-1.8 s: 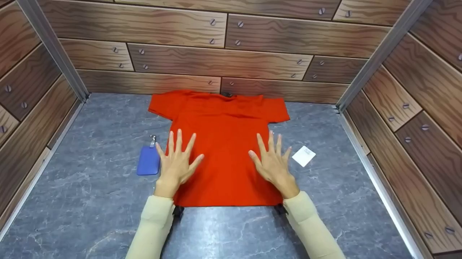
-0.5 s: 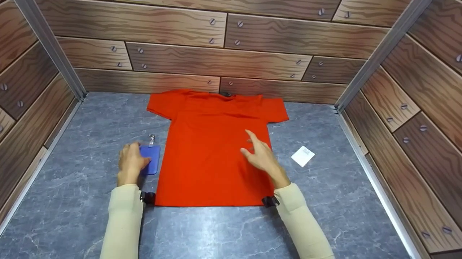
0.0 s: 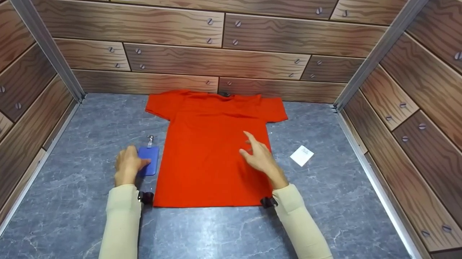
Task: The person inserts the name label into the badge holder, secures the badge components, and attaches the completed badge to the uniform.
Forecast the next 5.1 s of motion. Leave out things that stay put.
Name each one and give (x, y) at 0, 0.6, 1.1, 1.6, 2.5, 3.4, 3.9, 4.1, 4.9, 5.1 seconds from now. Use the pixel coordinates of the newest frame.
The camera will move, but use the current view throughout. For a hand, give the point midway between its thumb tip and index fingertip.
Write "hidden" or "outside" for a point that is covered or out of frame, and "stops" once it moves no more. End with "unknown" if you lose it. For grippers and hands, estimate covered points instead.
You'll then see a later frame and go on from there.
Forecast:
blue badge holder: (148, 160) (149, 160) (150, 156) (157, 154) (190, 160) (206, 166) (212, 170) stops
metal badge clip with clear strap: (150, 141) (153, 140) (158, 139) (168, 140) (207, 149) (225, 159) (233, 163) (234, 166) stops
left hand: (154, 162) (153, 163) (150, 155) (158, 153) (190, 156) (208, 161) (214, 164) stops
right hand: (248, 144) (249, 145) (249, 145) (248, 147) (244, 153) (240, 160) (242, 162) (242, 164) (244, 167) (243, 168)

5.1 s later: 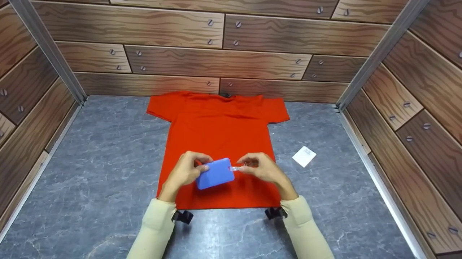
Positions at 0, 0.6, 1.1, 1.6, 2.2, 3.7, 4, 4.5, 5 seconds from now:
blue badge holder: (214, 173) (214, 172) (214, 168) (221, 167) (219, 170) (217, 162) stops
metal badge clip with clear strap: (238, 168) (236, 168) (235, 164) (234, 164) stops
left hand: (218, 168) (218, 165) (218, 162) (219, 159) (231, 165) (234, 162) stops

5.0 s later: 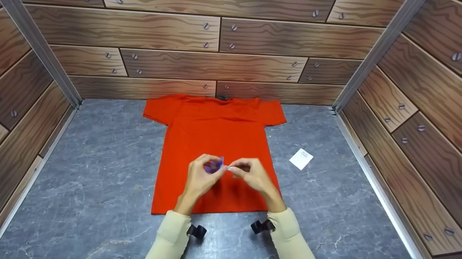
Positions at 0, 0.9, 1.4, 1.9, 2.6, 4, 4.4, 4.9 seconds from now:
blue badge holder: (214, 166) (216, 167) (221, 165) (223, 163) (224, 163) (213, 167) (215, 171) (214, 170)

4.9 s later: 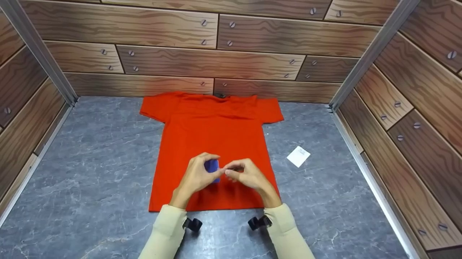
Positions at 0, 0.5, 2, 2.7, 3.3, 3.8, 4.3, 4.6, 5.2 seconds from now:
metal badge clip with clear strap: (225, 170) (225, 170) (224, 166) (220, 165) (221, 163) (223, 163) stops
left hand: (230, 166) (232, 167) (227, 170) (219, 166) (222, 163) (223, 163) (226, 166) (228, 168) (230, 169)
right hand: (230, 174) (231, 175) (230, 169) (228, 169) (230, 168) (233, 167) stops

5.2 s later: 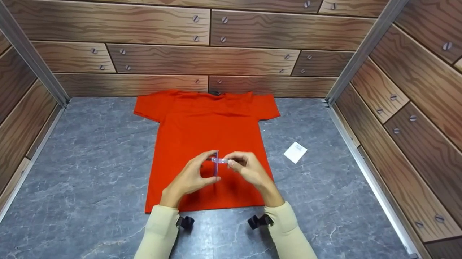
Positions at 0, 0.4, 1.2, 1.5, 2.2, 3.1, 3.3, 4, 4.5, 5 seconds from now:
blue badge holder: (216, 165) (213, 163) (208, 163) (207, 163) (207, 163) (209, 164) (209, 165) (211, 166) stops
metal badge clip with clear strap: (222, 160) (223, 160) (229, 162) (231, 162) (242, 163) (248, 165) (249, 166) (250, 165) (247, 166) hidden
right hand: (232, 164) (233, 164) (240, 165) (243, 165) (253, 167) (257, 167) (258, 167) (261, 164) (250, 161) (236, 164)

